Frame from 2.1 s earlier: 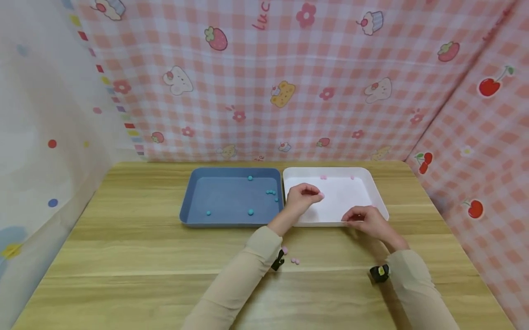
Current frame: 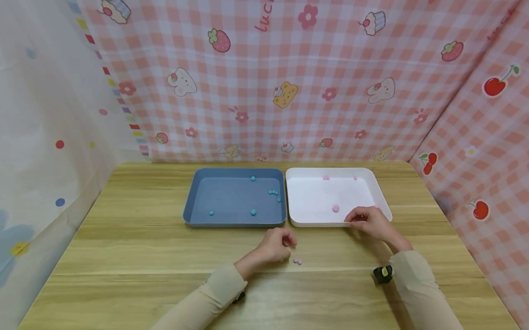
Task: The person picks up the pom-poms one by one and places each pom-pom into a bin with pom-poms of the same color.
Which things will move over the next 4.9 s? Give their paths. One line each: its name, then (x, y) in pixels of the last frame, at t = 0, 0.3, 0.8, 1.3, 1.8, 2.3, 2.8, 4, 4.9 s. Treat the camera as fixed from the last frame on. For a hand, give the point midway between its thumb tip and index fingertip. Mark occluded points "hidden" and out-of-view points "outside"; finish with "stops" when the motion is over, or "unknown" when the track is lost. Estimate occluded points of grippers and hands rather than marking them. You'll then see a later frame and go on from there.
large pink pom-pom: (288, 249) (288, 250) (293, 245) (305, 225) (316, 209) (325, 197) (328, 209) stops
left hand: (286, 245) (286, 244) (293, 241) (305, 221) (315, 206) (322, 194) (320, 188) (306, 215) (299, 247)

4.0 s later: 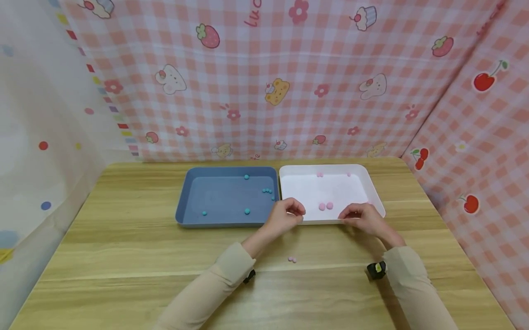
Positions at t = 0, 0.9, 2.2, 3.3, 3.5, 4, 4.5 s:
left hand: (299, 213) (293, 245) (290, 253) (303, 215) (307, 202) (308, 182) (303, 184)

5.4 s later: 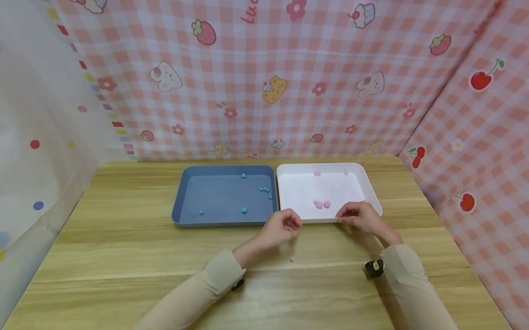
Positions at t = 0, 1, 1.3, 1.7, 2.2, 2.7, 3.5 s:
left hand: (296, 226) (293, 249) (290, 251) (289, 251) (295, 241) (305, 211) (308, 180)

